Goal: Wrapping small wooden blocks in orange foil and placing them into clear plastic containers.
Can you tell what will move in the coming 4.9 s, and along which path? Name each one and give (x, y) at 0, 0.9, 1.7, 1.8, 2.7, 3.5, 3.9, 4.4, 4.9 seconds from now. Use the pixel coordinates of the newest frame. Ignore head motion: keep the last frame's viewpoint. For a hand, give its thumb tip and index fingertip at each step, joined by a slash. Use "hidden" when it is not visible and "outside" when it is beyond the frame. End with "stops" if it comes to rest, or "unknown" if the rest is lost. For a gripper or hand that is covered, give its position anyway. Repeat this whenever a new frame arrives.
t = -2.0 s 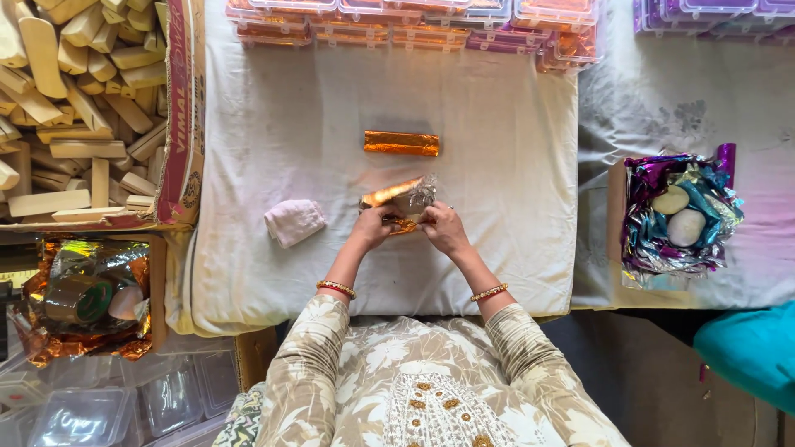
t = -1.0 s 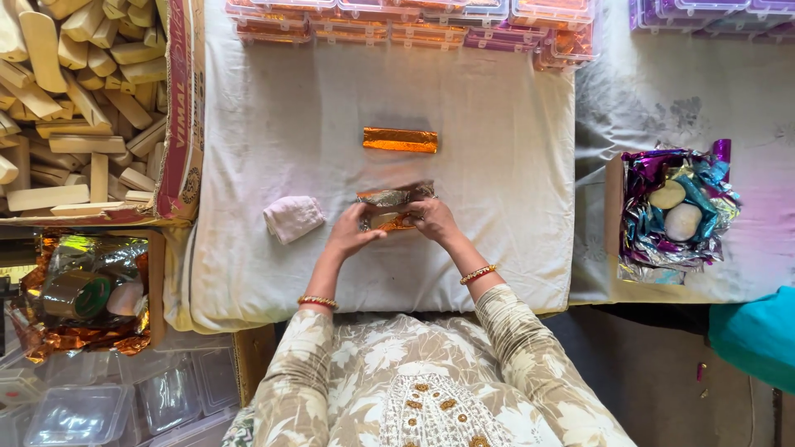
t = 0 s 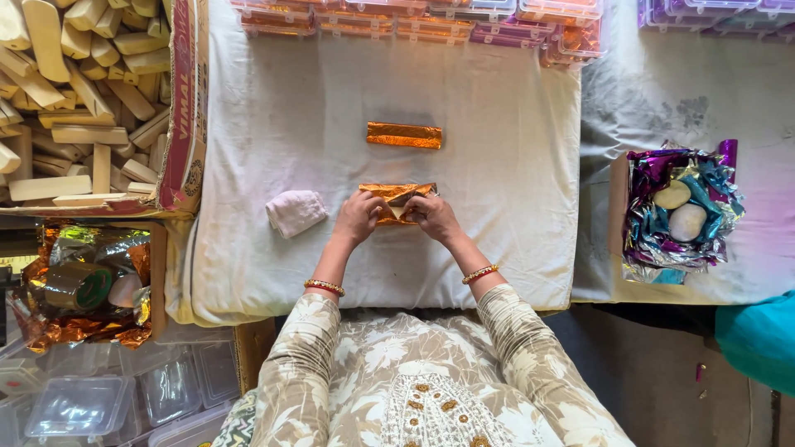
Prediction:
left hand: (378, 212)/(385, 209) (391, 218)/(387, 212) (395, 242)/(388, 216) (395, 251)/(391, 219) (393, 216)/(387, 205) (393, 220)/(393, 211) (392, 221)/(394, 212) (392, 214)/(389, 211) (372, 229)/(363, 216)
right hand: (407, 215)/(407, 209) (408, 213)/(406, 209) (408, 214)/(406, 211) (408, 214)/(406, 211) (403, 212)/(402, 208) (413, 232)/(414, 217) (409, 220)/(407, 206) (411, 218)/(387, 217) (413, 220)/(396, 218)

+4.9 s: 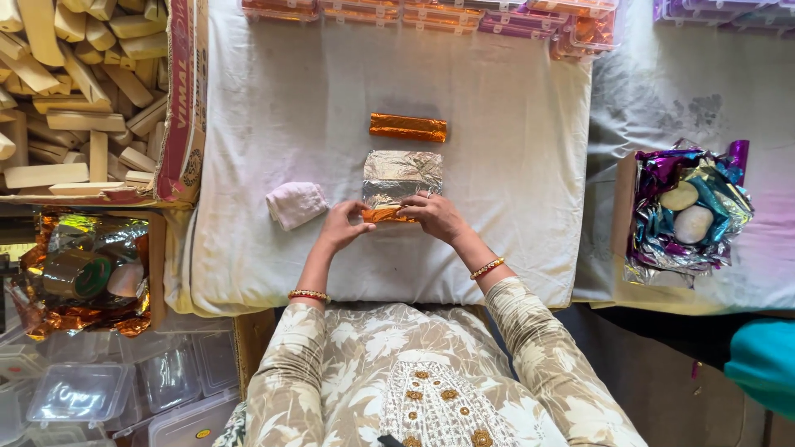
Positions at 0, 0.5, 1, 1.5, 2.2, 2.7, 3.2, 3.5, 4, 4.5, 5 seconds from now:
left hand: (373, 223)/(364, 210) (374, 207)/(367, 198) (408, 210)/(404, 206) (408, 211)/(405, 209) (406, 202)/(405, 199) (393, 230)/(404, 214) (393, 209)/(406, 190) (398, 211)/(407, 186) (392, 210)/(399, 170) (373, 189)/(366, 173) (400, 218)/(393, 191)
right hand: (415, 216)/(398, 213) (409, 215)/(400, 213) (422, 205)/(422, 191) (435, 213)/(429, 201) (408, 225)/(405, 218) (411, 220)/(408, 214) (415, 197)/(411, 188) (413, 218)/(410, 184) (413, 216)/(403, 190) (410, 217)/(403, 191) (412, 225)/(406, 199)

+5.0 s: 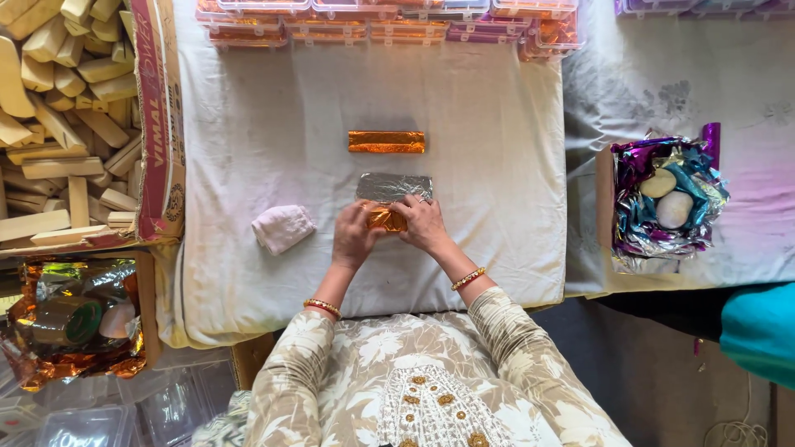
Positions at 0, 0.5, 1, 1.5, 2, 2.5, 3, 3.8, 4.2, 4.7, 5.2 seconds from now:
left hand: (386, 228)/(376, 203) (366, 212)/(367, 200) (364, 208)/(373, 206) (378, 224)/(380, 209) (381, 228)/(390, 208) (384, 222)/(389, 195) (380, 206)/(385, 199) (397, 216)/(399, 198) stops
right hand: (400, 233)/(391, 208) (403, 234)/(392, 209) (402, 234)/(391, 207) (399, 234)/(391, 209) (404, 229)/(392, 206) (406, 225)/(401, 202) (406, 211)/(408, 191) (408, 191)/(411, 166) (403, 190)/(404, 185) (411, 190)/(407, 192) (406, 216)/(405, 197)

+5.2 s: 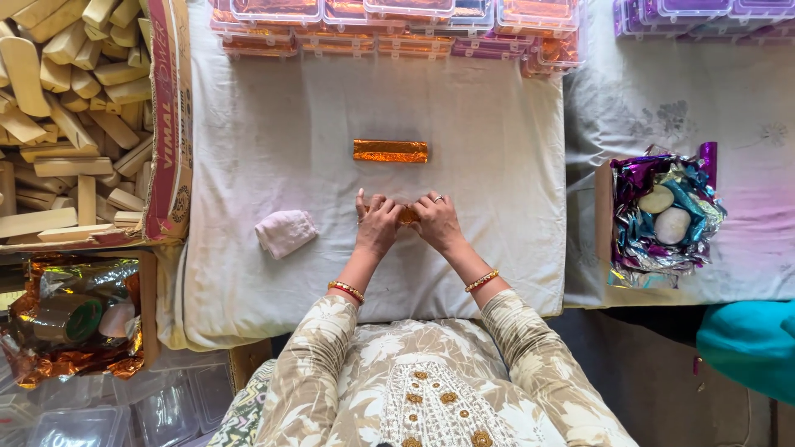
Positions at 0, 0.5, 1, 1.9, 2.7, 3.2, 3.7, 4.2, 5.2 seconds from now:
orange and silver foil sheet: (405, 215) (403, 212) (401, 211) (397, 178) (398, 167) (396, 169) (384, 182) stops
left hand: (402, 222)/(402, 208) (401, 220)/(402, 202) (389, 216)/(396, 202) (383, 174)/(387, 173) (380, 173)/(384, 171) (379, 185)/(384, 167) (326, 278)/(308, 254) (338, 273)/(311, 252) (214, 353)/(201, 357)
right hand: (411, 225)/(410, 206) (409, 219)/(409, 203) (411, 217)/(409, 202) (405, 176)/(405, 167) (405, 167)/(412, 164) (427, 188)/(430, 170) (491, 249)/(503, 228) (430, 267)/(434, 241) (446, 252)/(448, 231)

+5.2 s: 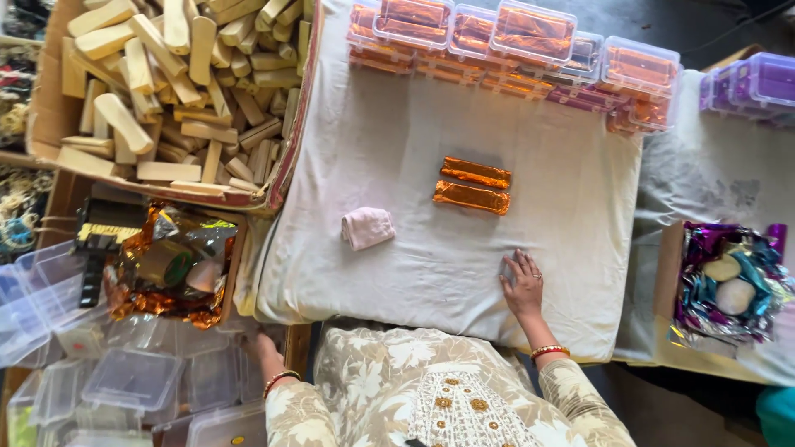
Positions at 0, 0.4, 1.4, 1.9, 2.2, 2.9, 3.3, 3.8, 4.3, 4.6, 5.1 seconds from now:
clear plastic container with hinged lid: hidden (269, 343) (433, 240) (450, 240) (447, 245) (436, 250) (443, 245) (443, 248) (426, 241) (424, 230) (420, 237)
folded pale pink cloth: (368, 228) (368, 228) (368, 228) (368, 228) (368, 228) (368, 228) (368, 228) (362, 224) (343, 260) (422, 285) (449, 234)
left hand: (257, 327)/(243, 328) (248, 323)/(239, 329) (424, 251)/(416, 242) (415, 258)/(397, 230) (416, 266)/(401, 225) (412, 282)/(419, 234) (419, 279)/(415, 240) (362, 227)/(341, 194) (328, 257)/(332, 238) (413, 284)/(412, 276) (422, 250)/(407, 232)
right hand: (500, 276)/(506, 256) (500, 275)/(507, 254) (451, 259)/(460, 233) (456, 281)/(461, 244) (465, 277)/(463, 248) (470, 266)/(486, 248) (485, 247)/(488, 238) (468, 255)/(475, 236) (426, 220)/(425, 204) (418, 229)/(420, 197) (448, 234)/(451, 220)

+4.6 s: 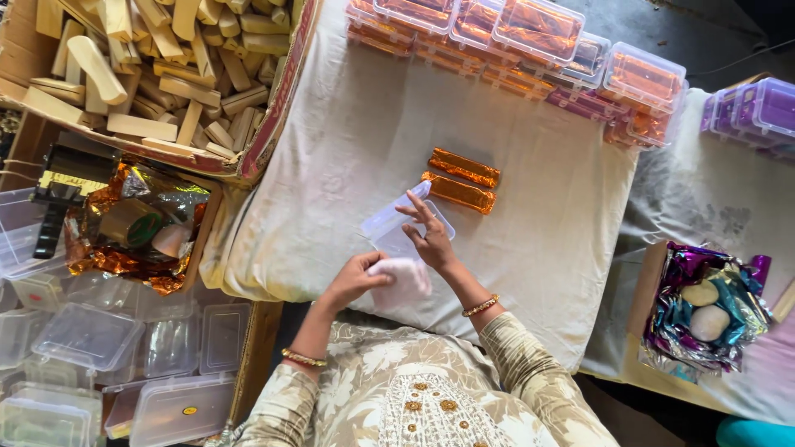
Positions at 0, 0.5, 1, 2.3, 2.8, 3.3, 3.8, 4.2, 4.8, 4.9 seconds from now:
clear plastic container with hinged lid: (409, 227) (404, 233) (411, 227) (402, 224) (403, 220) (395, 223) stops
folded pale pink cloth: (399, 282) (433, 234) (398, 233) (414, 228) (378, 222) (380, 192) (390, 174) (377, 173) (362, 188) (374, 182)
left hand: (391, 281)/(391, 272) (404, 247)/(392, 227) (400, 275)/(381, 223) (404, 269)/(370, 222) (385, 265)/(363, 231) (387, 269)/(371, 230) stops
right hand: (403, 225)/(408, 193) (433, 234)/(437, 221) (400, 241)/(395, 232) (413, 242)/(411, 229) (382, 236)/(370, 225) (387, 200)/(377, 193) (382, 189)/(374, 185) (371, 193)/(365, 191) (364, 198)/(355, 193) (378, 188)/(371, 186)

